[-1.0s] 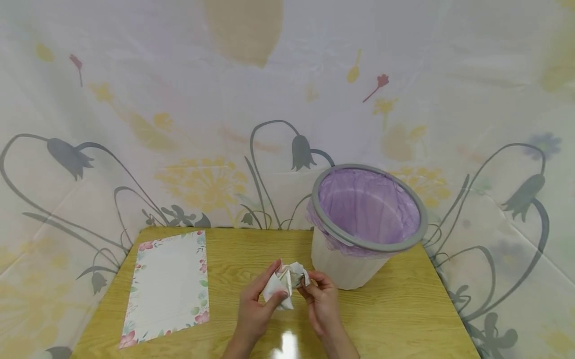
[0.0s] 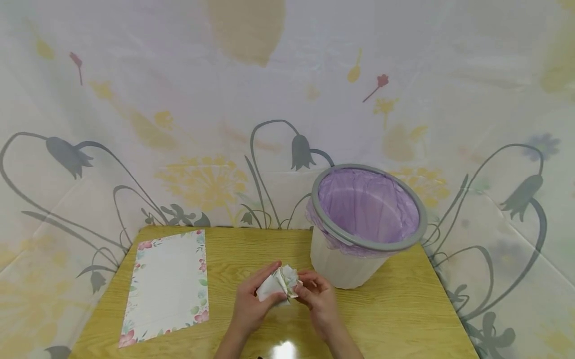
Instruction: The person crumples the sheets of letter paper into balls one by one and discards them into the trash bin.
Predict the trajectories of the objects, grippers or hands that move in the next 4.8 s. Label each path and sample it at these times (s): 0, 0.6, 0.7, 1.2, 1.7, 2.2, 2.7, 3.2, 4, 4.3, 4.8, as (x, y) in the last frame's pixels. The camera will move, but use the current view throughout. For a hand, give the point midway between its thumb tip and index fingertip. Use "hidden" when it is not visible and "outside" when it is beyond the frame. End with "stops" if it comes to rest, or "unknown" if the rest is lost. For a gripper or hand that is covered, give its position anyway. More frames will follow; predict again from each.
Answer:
left hand: (285, 277) (288, 274) (286, 273) (284, 276) (285, 276) (290, 281) (294, 285) (282, 274) (285, 281) (279, 275) (285, 289)

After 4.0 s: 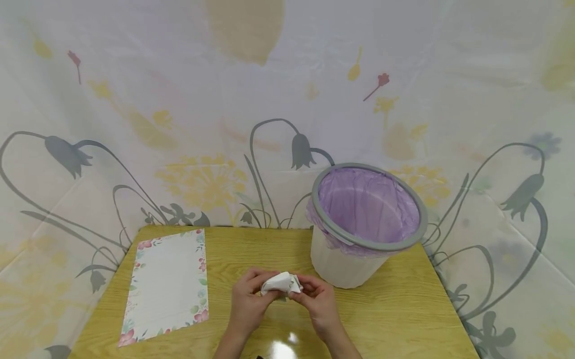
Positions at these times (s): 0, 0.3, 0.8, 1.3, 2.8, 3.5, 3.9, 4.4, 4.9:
crumpled floral letter paper: (282, 283) (287, 285) (286, 289) (287, 286) (286, 292) (290, 285) (288, 278) (290, 270) (286, 275)
left hand: (285, 280) (279, 274) (285, 289) (285, 283) (280, 297) (289, 293) (283, 281) (284, 274) (283, 280)

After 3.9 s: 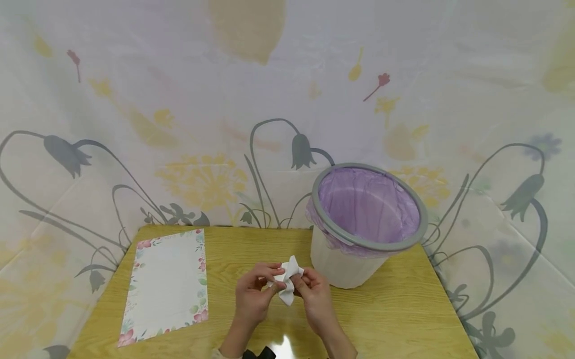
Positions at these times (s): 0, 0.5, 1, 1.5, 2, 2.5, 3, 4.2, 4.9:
left hand: (283, 281) (284, 274) (283, 280) (294, 285) (294, 285) (296, 288) (293, 285) (291, 280) (291, 289)

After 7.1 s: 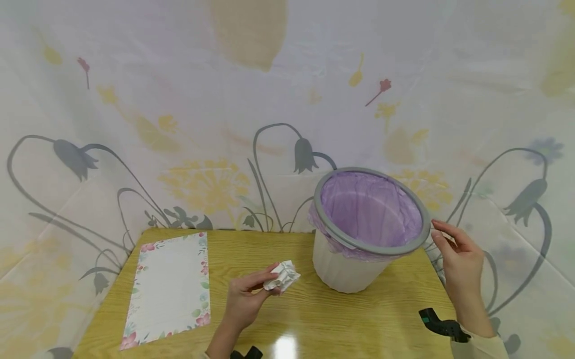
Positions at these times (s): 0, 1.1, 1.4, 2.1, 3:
crumpled floral letter paper: (283, 276) (290, 233) (305, 213) (358, 182) (377, 196)
left hand: (281, 282) (289, 238) (302, 216) (358, 179) (376, 190)
right hand: (434, 227) (422, 225) stops

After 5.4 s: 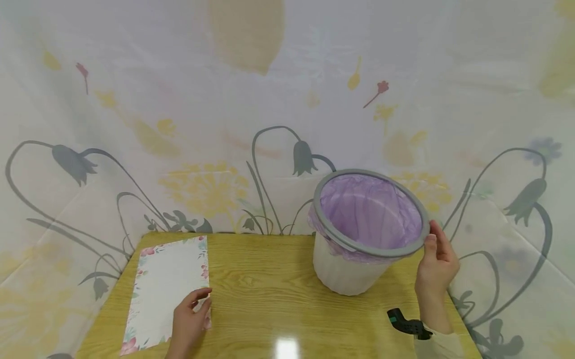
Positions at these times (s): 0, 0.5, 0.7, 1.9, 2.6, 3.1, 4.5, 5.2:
floral-bordered letter paper sheet: (169, 291) (169, 291) (170, 289) (228, 294) (248, 300) (250, 301) (265, 261) (275, 260)
left hand: (215, 291) (194, 301) (197, 305) (233, 325) (242, 331) (242, 321) (255, 277) (274, 273)
right hand: (430, 228) (395, 272) (376, 283) (303, 290) (299, 280) (295, 285) (294, 279) (282, 283)

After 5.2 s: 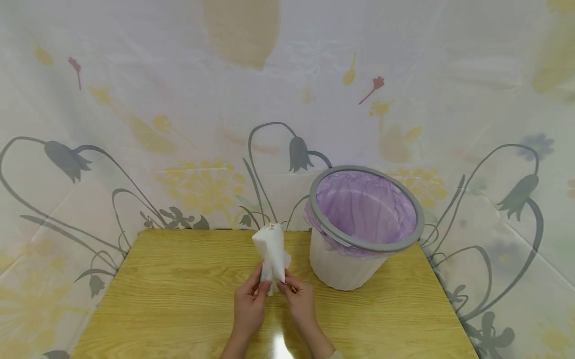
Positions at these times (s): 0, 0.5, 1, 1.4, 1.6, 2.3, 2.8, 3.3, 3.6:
floral-bordered letter paper sheet: (271, 256) (271, 255) (278, 255) (282, 254) (284, 253) (273, 256) (268, 266) (278, 268) (281, 274)
left hand: (270, 269) (264, 268) (265, 277) (267, 275) (269, 275) (262, 265) (260, 269) (257, 274) (260, 283)
right hand: (279, 279) (268, 284) (268, 283) (272, 282) (273, 284) (282, 285) (286, 290) (296, 284) (299, 281)

